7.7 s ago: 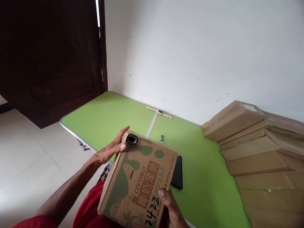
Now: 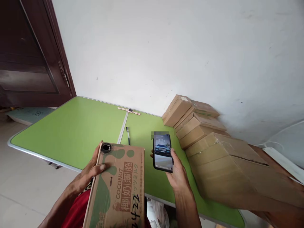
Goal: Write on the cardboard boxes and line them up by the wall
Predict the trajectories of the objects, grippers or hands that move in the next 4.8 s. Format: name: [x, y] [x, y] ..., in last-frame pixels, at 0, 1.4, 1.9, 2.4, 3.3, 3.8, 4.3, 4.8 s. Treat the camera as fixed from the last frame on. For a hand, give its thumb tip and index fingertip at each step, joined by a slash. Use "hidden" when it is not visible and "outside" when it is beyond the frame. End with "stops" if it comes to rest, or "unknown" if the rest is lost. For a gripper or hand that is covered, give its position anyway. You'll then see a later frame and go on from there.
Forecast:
printed coconut cardboard box: [118, 188] [93, 164] [87, 129] [86, 115] [85, 89] [80, 89] stops
black smartphone: [162, 152] [153, 154] stops
plain cardboard box with corner hole: [240, 182] [240, 182] [240, 182] [240, 182] [240, 182] [240, 182] [240, 182] [247, 195]
left hand: [101, 163]/[104, 149] [78, 164]/[82, 149] [83, 154]/[71, 139] [85, 134]/[72, 122] [80, 100]/[76, 98] unknown
right hand: [169, 148]/[159, 149] [119, 160]/[125, 144] [108, 129]/[107, 125] [90, 132]/[102, 119] [89, 107]/[94, 100] [81, 138]/[85, 128] outside outside/[259, 205]

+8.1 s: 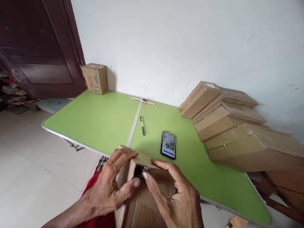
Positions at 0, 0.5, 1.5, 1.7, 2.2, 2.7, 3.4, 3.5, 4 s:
pen with black grip: [142, 125] [142, 125] [143, 126] [186, 127] [174, 191] [172, 191] [150, 121] [148, 125] [151, 130]
plain cardboard box with corner hole: [145, 193] [142, 193] [138, 175] [140, 181] [140, 192] [139, 191] [133, 179] [132, 176] [135, 169]
left hand: [137, 178]/[140, 156] [135, 170]/[141, 159] [129, 163]/[135, 154] [134, 181]/[137, 153] [135, 192]/[138, 154] [133, 190]/[136, 153] [114, 173]/[124, 144] [118, 161]/[125, 146] [124, 156]/[129, 150]
right hand: [148, 171]/[152, 164] [144, 168]/[150, 167] [141, 122]/[144, 128] [165, 123]/[166, 128] [157, 184]/[150, 177] [153, 183]/[146, 180] [146, 123]/[147, 128] [144, 126]/[147, 127] [154, 134]/[162, 136]

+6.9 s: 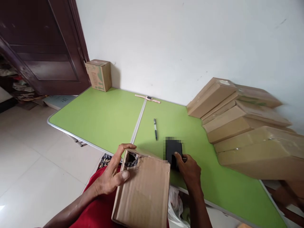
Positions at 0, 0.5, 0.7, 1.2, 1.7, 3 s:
plain cardboard box with corner hole: [142, 190] [139, 186] [131, 157] [119, 114] [114, 110] [93, 80]
left hand: [127, 173]/[134, 148] [119, 163]/[129, 145] unknown
right hand: [176, 153]/[179, 155] [169, 163]/[174, 161] unknown

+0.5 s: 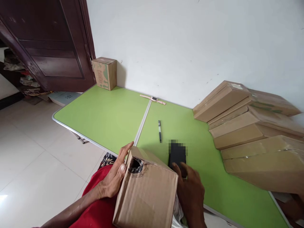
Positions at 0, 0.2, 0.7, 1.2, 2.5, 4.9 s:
plain cardboard box with corner hole: [146, 190] [138, 159] [126, 114] [119, 109] [98, 78] [95, 79]
taped plain cardboard box: [264, 163] [264, 163] [264, 163] hidden hidden [153, 139]

